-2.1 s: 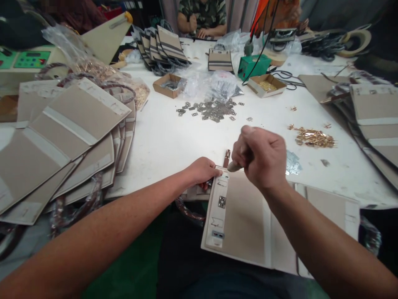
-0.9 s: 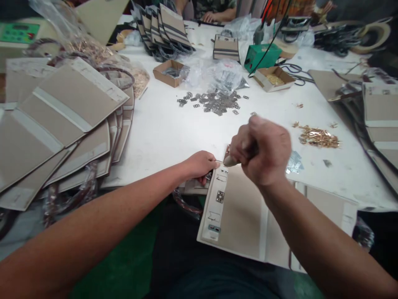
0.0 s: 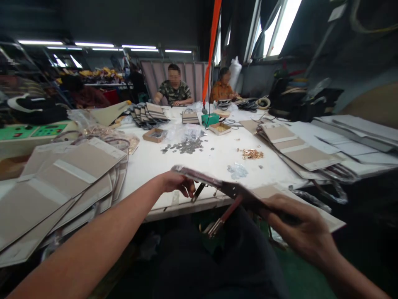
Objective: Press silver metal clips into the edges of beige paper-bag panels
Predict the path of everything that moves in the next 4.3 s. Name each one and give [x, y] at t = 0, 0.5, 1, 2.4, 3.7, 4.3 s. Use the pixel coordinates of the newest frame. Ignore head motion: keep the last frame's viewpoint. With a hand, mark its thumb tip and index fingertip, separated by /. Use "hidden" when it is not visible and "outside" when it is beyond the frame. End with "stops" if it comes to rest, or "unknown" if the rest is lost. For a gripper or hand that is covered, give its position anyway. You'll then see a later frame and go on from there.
beige and burgundy bag panel with handles: [249, 198] [375, 227] [326, 220] [239, 178] [207, 193] [205, 192]
metal hand pressing tool: hidden hidden hidden hidden [208, 164] [200, 170]
left hand: [202, 177]/[197, 185] [243, 160]/[235, 174] [281, 173]/[278, 161] [206, 110]/[201, 109] [196, 174]/[192, 162] [193, 173]/[193, 171]
right hand: [262, 213]/[256, 207] outside [367, 181]/[348, 178] [280, 117]/[264, 136] [211, 155]/[207, 162] [203, 172]/[200, 167]

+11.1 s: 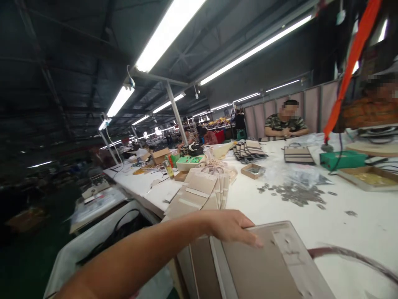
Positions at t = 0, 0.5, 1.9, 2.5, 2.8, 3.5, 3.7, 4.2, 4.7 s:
beige and burgundy bag panel with handles: [255, 267] outside outside [292, 292] [290, 292] outside outside stops
metal hand pressing tool: hidden hidden hidden hidden outside outside [374, 265] [378, 274] [378, 274]
silver metal clip: hidden hidden hidden hidden hidden outside [355, 270] hidden hidden
left hand: [272, 255]/[256, 250] [363, 294]/outside [353, 289]/[353, 270] [354, 292]/[359, 275] [353, 290]/[354, 271] [354, 294]/[350, 270] [355, 294]/[349, 269] [357, 297]/[350, 270] [355, 275]/[356, 274]

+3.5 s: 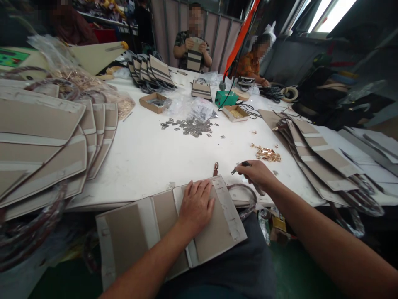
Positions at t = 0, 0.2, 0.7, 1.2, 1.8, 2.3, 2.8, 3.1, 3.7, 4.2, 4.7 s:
beige and burgundy bag panel with handles: [171, 233] [172, 236] [171, 236] [171, 234] [175, 230] [178, 234] [180, 237] [182, 235] [181, 235] [181, 231] [183, 227]
metal hand pressing tool: [241, 166] [226, 176] [225, 180] [225, 179] [228, 173] [229, 169] [229, 167] [219, 173] [228, 171] [236, 179] [254, 194]
silver metal clip: [233, 172] [216, 183] hidden hidden hidden hidden hidden hidden hidden [217, 182] [217, 182]
left hand: [212, 198]/[213, 184] [213, 198]/[213, 184] [213, 199]/[213, 184] [215, 186]/[215, 184] [215, 185]/[216, 184] [211, 181]/[203, 183] [211, 181]/[204, 183] [210, 180]/[204, 183] [212, 181]/[204, 181] [231, 254]/[230, 214] [233, 250]/[232, 212]
right hand: [236, 169]/[238, 174] [219, 179]/[223, 185] [220, 182]/[226, 188] [219, 182]/[223, 187] [234, 153]/[238, 166] [219, 160]/[226, 174] [215, 161]/[222, 176] [205, 171]/[215, 183] [220, 164]/[226, 176] [229, 167]/[234, 179] [249, 182]/[252, 194]

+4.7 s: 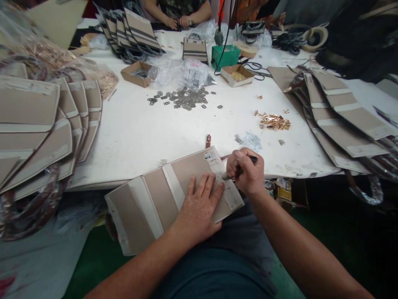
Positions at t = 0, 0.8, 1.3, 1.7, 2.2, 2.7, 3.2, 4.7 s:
beige and burgundy bag panel with handles: [173, 201] [164, 203] [161, 205] [170, 186] [171, 183] [168, 187] [163, 194] hidden
metal hand pressing tool: [241, 166] [229, 182] [228, 180] [222, 174] [244, 145] [250, 140] [246, 134] [222, 170]
silver metal clip: hidden hidden hidden hidden hidden hidden [241, 140] [215, 176]
left hand: [223, 220]/[223, 185] [220, 222]/[221, 186] [223, 222]/[221, 187] [216, 203]/[218, 184] [213, 199]/[219, 184] [217, 210]/[219, 186] [211, 215]/[220, 187] unknown
right hand: [235, 153]/[240, 167] [222, 182]/[223, 183] [220, 179]/[222, 180] [219, 173]/[219, 176] [237, 147]/[236, 146] [245, 140]/[245, 139] [245, 140]/[241, 136] [221, 177]/[215, 178]

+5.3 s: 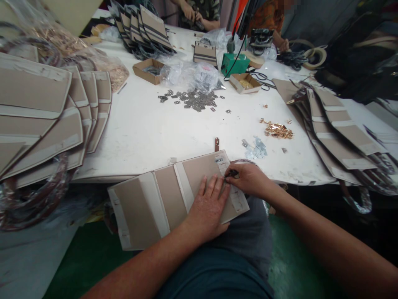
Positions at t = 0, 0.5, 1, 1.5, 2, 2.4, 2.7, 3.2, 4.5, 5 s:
beige and burgundy bag panel with handles: [177, 201] [177, 199] [178, 196] [176, 201] [177, 200] [176, 201] [177, 199] [173, 203] hidden [255, 205]
metal hand pressing tool: [233, 173] [250, 170] [251, 162] [240, 171] [228, 176] [227, 176] [234, 171] [245, 231] hidden hidden
silver metal clip: [219, 159] [219, 159] [219, 159] [219, 159] [219, 159] [219, 159] [219, 159] [218, 157] [254, 157] [198, 216]
silver metal clip: [225, 179] [226, 179] [226, 179] [226, 179] [226, 179] [226, 179] [226, 179] [225, 179] hidden [200, 190]
right hand: [228, 178]/[227, 178] [259, 144]/[262, 162] [264, 142]/[264, 160] [240, 159]/[244, 177] [213, 175]/[225, 188] [222, 170]/[230, 186] [238, 161]/[242, 178] [243, 200]/[236, 200] unknown

